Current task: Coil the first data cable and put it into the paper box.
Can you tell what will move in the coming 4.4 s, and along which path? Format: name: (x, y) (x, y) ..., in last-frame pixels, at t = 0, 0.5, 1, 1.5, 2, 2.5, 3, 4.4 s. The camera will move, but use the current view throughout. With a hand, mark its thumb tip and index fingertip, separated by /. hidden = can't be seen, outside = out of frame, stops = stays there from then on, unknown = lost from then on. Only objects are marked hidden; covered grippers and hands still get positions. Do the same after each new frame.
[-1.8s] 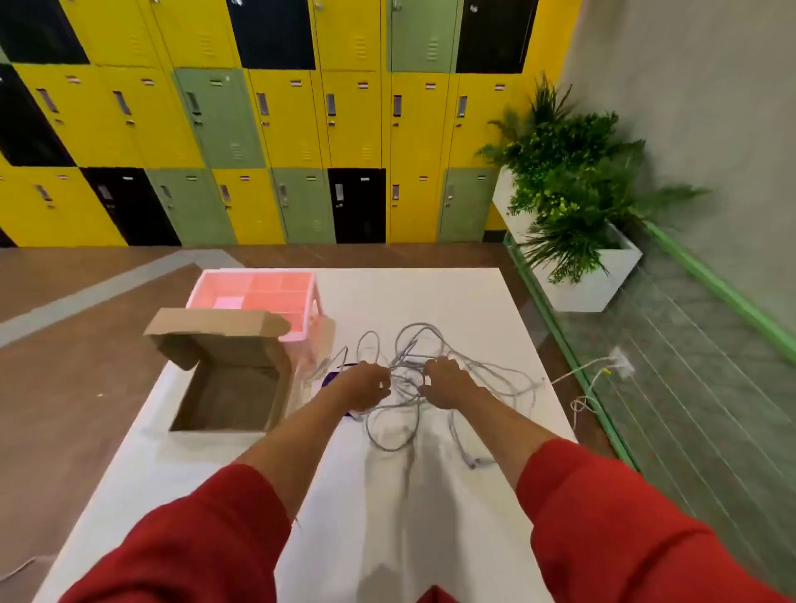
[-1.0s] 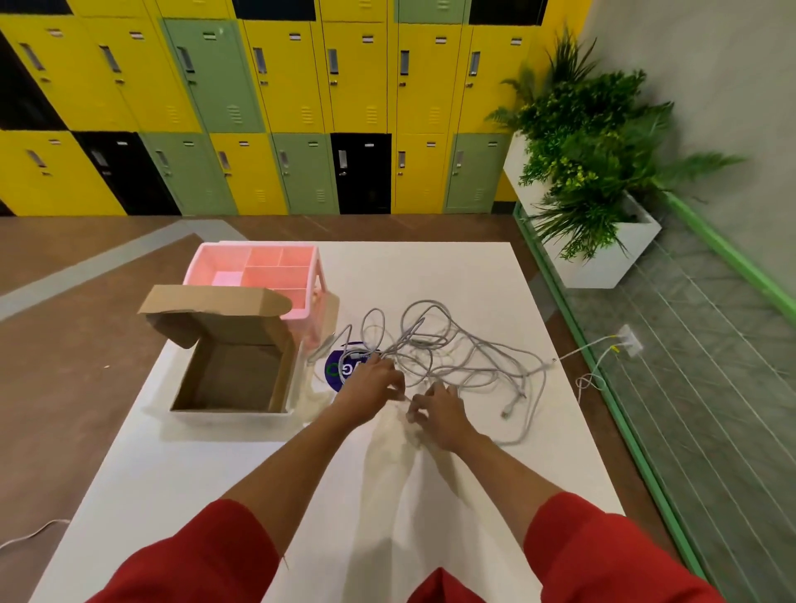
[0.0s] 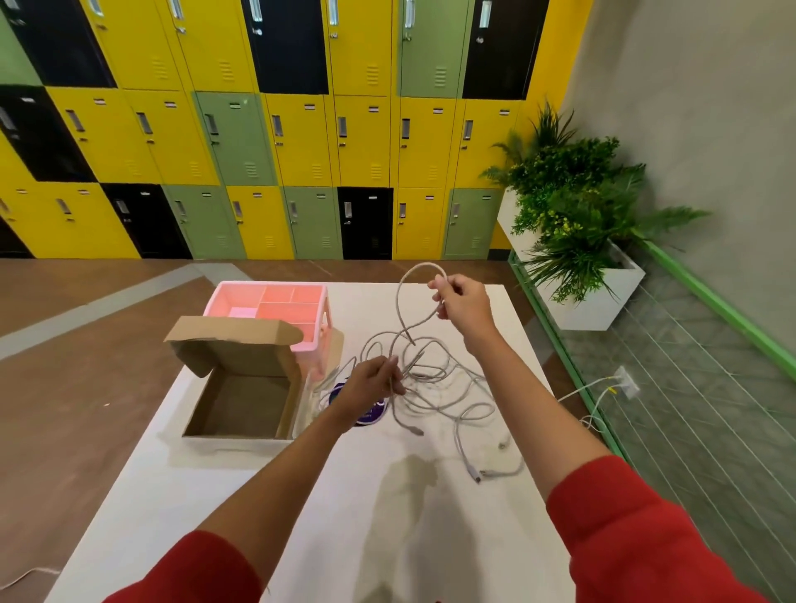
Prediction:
grey data cable: (410, 323) (411, 333) (412, 315) (388, 365) (392, 386) (402, 354) (404, 357) (409, 357)
left hand: (394, 359)/(400, 380) (393, 314)/(394, 338) (373, 316)/(381, 338) (371, 307)/(392, 303) (375, 321)/(387, 317) (388, 323)/(422, 349) (393, 326)/(387, 354) (393, 322)/(415, 331)
right hand: (442, 278)/(431, 287) (421, 321)/(408, 333) (429, 291)/(425, 312) (390, 362)/(391, 383) (381, 360)/(386, 375) (397, 320)/(410, 324) (395, 325)/(410, 349) (415, 325)/(415, 338)

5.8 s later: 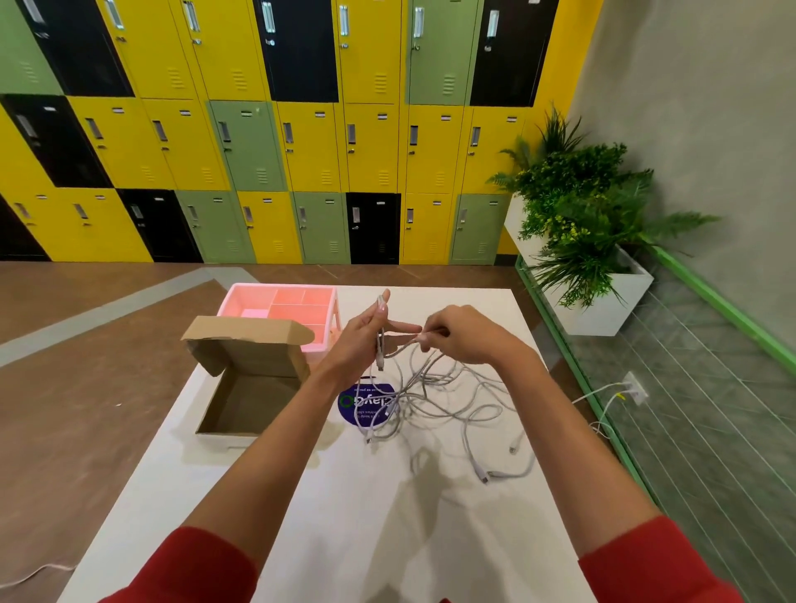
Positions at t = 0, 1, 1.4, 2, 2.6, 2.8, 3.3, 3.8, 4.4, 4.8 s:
grey data cable: (402, 348) (418, 345) (406, 331) (392, 320) (393, 331) (391, 331) (403, 343) (402, 335) stops
left hand: (386, 305)/(387, 293) (410, 316)/(409, 331) (397, 301)/(396, 318) (376, 300)/(376, 316) (373, 303)/(372, 318) (370, 300)/(368, 316) (390, 312)/(389, 329) (378, 304)/(385, 320) (373, 297)/(384, 312) (372, 297)/(401, 302)
right hand: (419, 333)/(423, 346) (412, 306)/(411, 343) (412, 333)/(419, 338) (464, 301)/(463, 320) (456, 429)/(457, 439) (466, 435)/(467, 440) (406, 331)/(398, 326) (414, 313)/(410, 323) (400, 345)/(400, 347) (402, 324)/(400, 342)

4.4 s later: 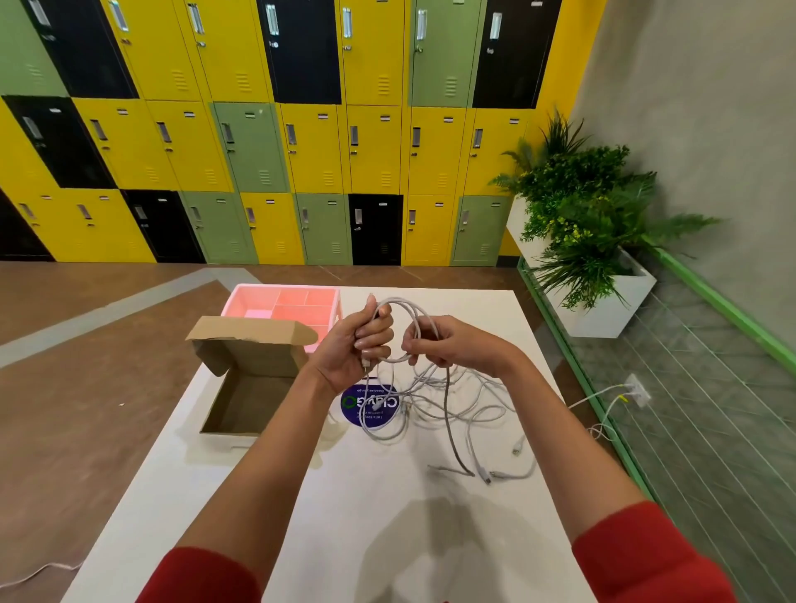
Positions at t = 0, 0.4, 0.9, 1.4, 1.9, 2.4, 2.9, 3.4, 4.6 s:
grey data cable: (404, 333) (403, 331) (393, 317) (375, 336) (397, 351) (403, 352) (403, 351) (407, 343) (402, 335)
left hand: (377, 298)/(388, 313) (376, 298)/(405, 303) (359, 288)/(399, 283) (369, 291)/(386, 280) (405, 332)/(420, 335) (414, 333)/(444, 347) (391, 318)/(403, 334) (386, 310)/(393, 334) (378, 303)/(369, 333)
right hand: (404, 346)/(404, 348) (406, 325)/(404, 343) (428, 325)/(421, 346) (386, 367)/(394, 390) (414, 322)/(429, 340) (429, 305)/(435, 321) (407, 338)/(405, 354) (422, 326)/(427, 349) (440, 348)/(440, 367)

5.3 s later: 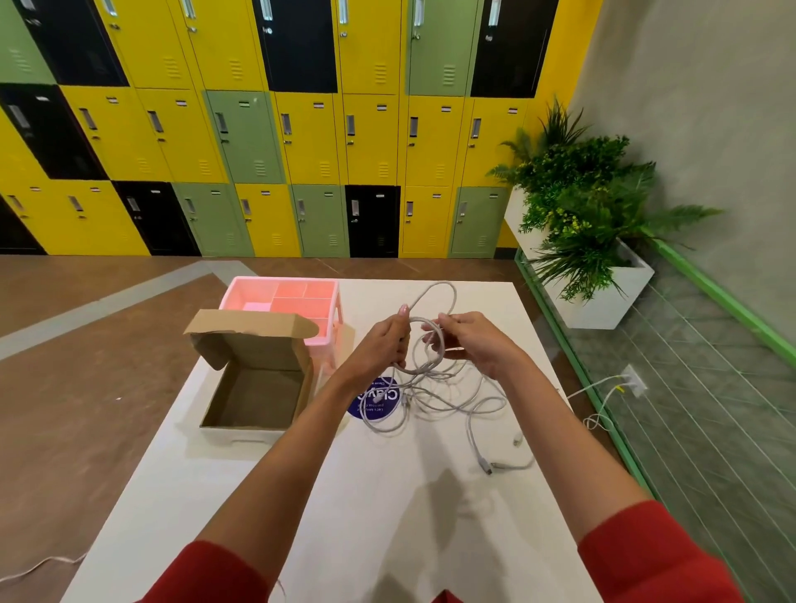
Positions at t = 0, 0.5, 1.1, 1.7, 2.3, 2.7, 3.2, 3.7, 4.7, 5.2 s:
grey data cable: (422, 338) (415, 337) (407, 335) (403, 349) (391, 339) (404, 353) (413, 345) (412, 345) (404, 335) (394, 329)
left hand: (408, 308)/(401, 336) (400, 307)/(397, 334) (390, 306)/(394, 332) (386, 315)/(400, 334) (366, 309)/(381, 329) (394, 324)/(402, 338) (419, 323)/(417, 328) (420, 326)/(417, 333) (409, 317)/(406, 323) (393, 306)/(389, 314)
right hand: (439, 315)/(421, 331) (415, 348)/(409, 343) (413, 348)/(437, 334) (418, 326)/(397, 321) (472, 279)/(465, 262) (481, 292)/(477, 276) (488, 307)/(485, 291) (453, 319)/(453, 305) (401, 343)/(406, 332) (400, 365)/(405, 348)

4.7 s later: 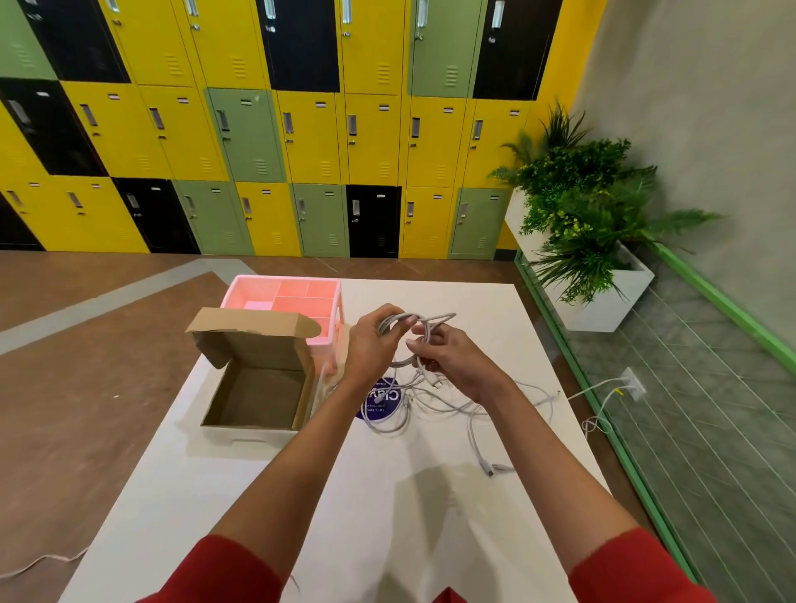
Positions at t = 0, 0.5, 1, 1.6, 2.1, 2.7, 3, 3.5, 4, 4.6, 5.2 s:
grey data cable: (408, 336) (398, 329) (374, 328) (396, 326) (383, 327) (396, 320) (404, 316) (415, 321) (428, 324) stops
left hand: (413, 318)/(410, 324) (397, 306)/(393, 315) (375, 299)/(372, 308) (400, 299)/(394, 307) (404, 307)/(371, 317) (373, 294)/(379, 313) (378, 296)/(390, 311) (390, 314)/(399, 330) (410, 322)/(421, 327) (412, 325)/(417, 317) (411, 325)/(418, 320)
right hand: (406, 344)/(410, 333) (405, 366)/(410, 349) (412, 381)/(406, 367) (433, 388)/(419, 386) (416, 356)/(416, 374) (410, 353)/(412, 350) (418, 339)/(417, 332) (425, 331)/(443, 323) (450, 326)/(450, 316) (432, 336)/(454, 340) (424, 319)/(433, 324)

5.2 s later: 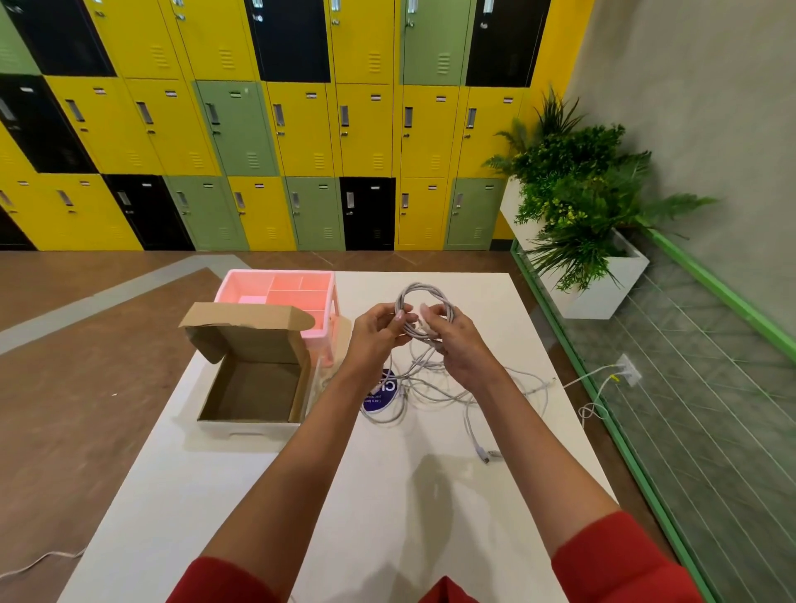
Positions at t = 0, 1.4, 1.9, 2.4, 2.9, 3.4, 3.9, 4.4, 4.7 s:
grey data cable: (424, 312) (425, 300) (434, 308) (447, 322) (443, 340) (438, 368) (394, 383) (282, 382) (250, 382)
left hand: (404, 315)/(411, 310) (416, 316)/(420, 312) (417, 317)/(413, 320) (424, 312)/(431, 310) (425, 330)/(424, 324) (426, 340)/(419, 342) (383, 390)/(358, 381) (257, 381)/(245, 381) (200, 390)/(199, 386)
right hand: (416, 309)/(426, 313) (430, 311)/(438, 310) (429, 321)/(436, 314) (429, 318)/(438, 315) (443, 323)/(446, 320) (457, 362)/(457, 358) (414, 384)/(415, 385) (299, 389)/(305, 388) (265, 384)/(269, 384)

